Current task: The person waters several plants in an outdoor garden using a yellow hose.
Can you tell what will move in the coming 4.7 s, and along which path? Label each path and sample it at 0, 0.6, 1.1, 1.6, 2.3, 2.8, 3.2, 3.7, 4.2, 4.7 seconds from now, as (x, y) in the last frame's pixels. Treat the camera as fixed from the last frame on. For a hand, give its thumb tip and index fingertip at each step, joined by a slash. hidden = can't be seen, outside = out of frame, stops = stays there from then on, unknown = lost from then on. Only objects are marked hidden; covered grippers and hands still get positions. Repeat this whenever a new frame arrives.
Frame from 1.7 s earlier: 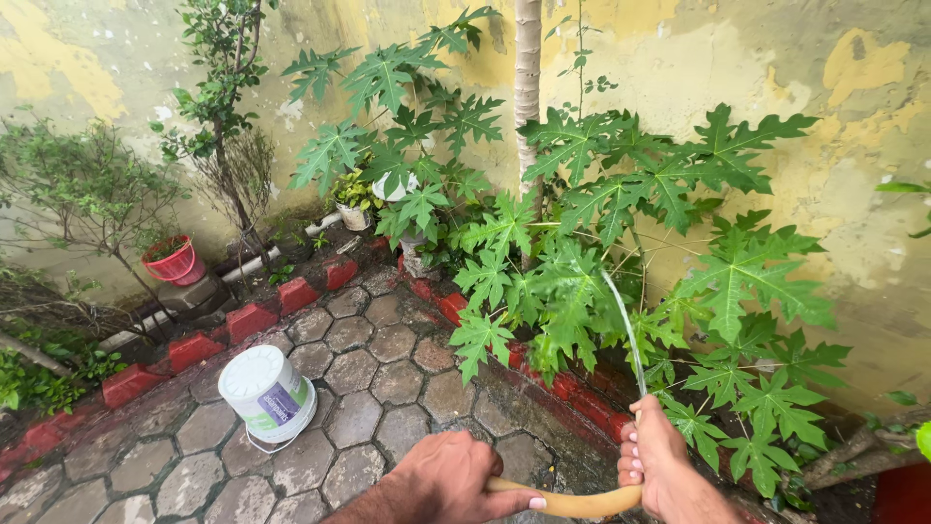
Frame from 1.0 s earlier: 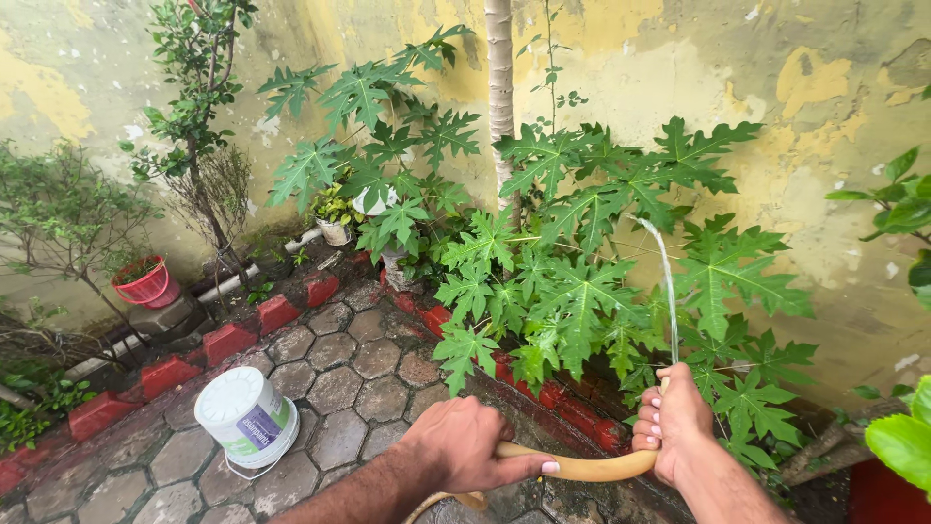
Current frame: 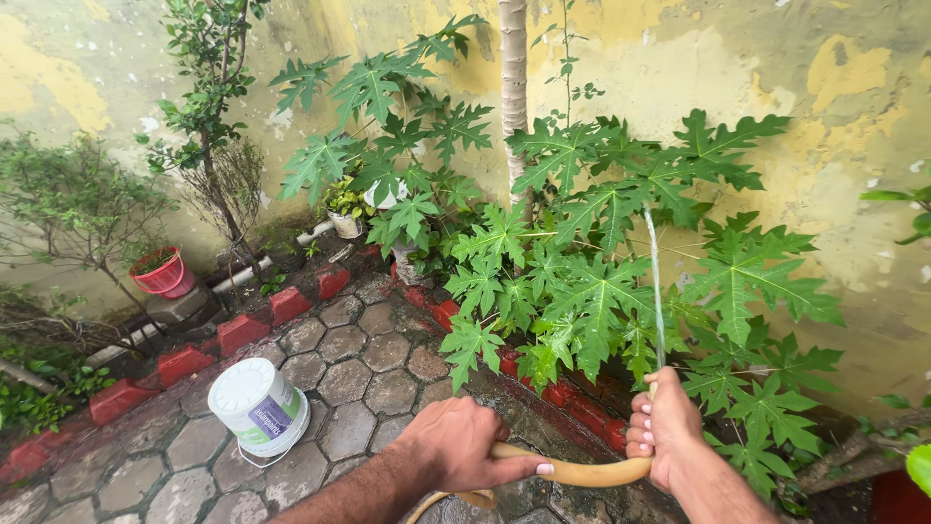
yellow garden hose: (585, 475) (580, 511) outside outside outside outside outside outside outside outside
left hand: (544, 475)/(480, 469) (536, 508)/(470, 500) (539, 520)/(474, 499) outside/(489, 490) outside/(503, 517) outside outside outside outside outside
right hand: (650, 376)/(654, 406) (633, 410)/(642, 443) (625, 433)/(638, 466) (637, 437)/(647, 470) (702, 459)/(702, 490) (706, 455)/(701, 490) (709, 468)/(708, 504) outside outside outside

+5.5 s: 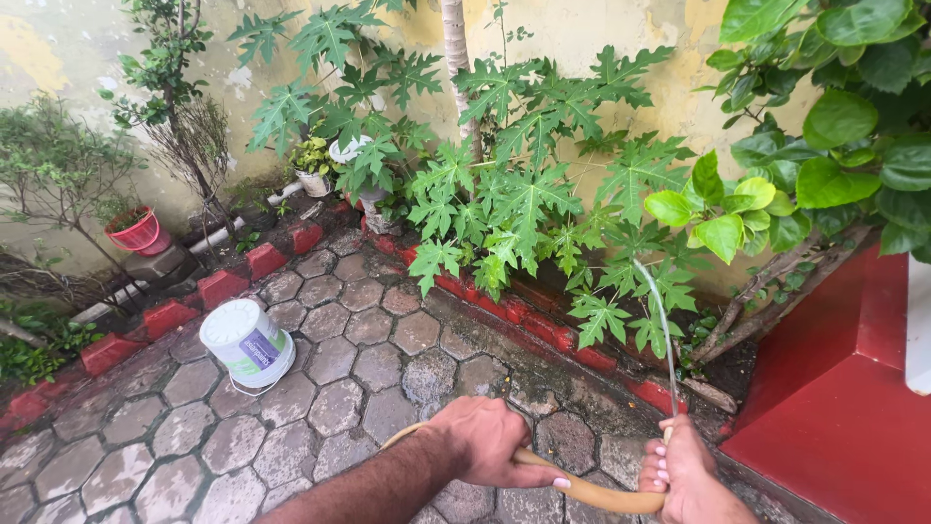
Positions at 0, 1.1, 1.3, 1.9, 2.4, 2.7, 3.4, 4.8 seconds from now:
yellow garden hose: (599, 496) (598, 514) (599, 515) (598, 502) (596, 498) (593, 495) (578, 484) (602, 472)
left hand: (557, 491)/(499, 465) (556, 505)/(496, 473) (559, 505)/(498, 474) (564, 490)/(504, 473) (556, 479)/(502, 462) (554, 477)/(497, 458) (543, 464)/(486, 443) (569, 465)/(509, 452)
right hand: (660, 420)/(667, 450) (652, 439)/(659, 468) (657, 440)/(663, 469) (665, 435)/(671, 464) (668, 437)/(666, 463) (665, 434)/(661, 460) (646, 435)/(646, 456) (675, 405)/(676, 430)

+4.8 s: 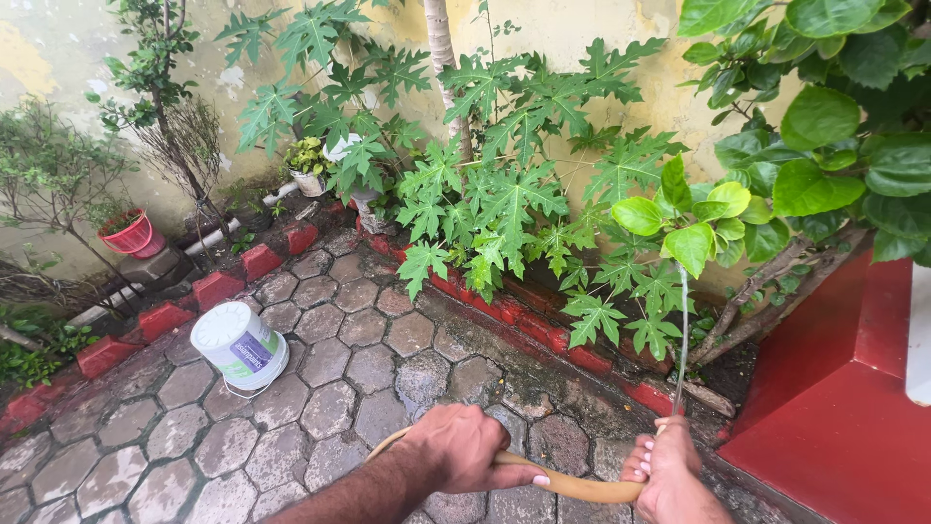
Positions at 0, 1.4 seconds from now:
yellow garden hose: (579, 489) (598, 483)
left hand: (539, 487)/(481, 469) (563, 480)/(506, 464)
right hand: (660, 416)/(659, 444) (684, 410)/(681, 438)

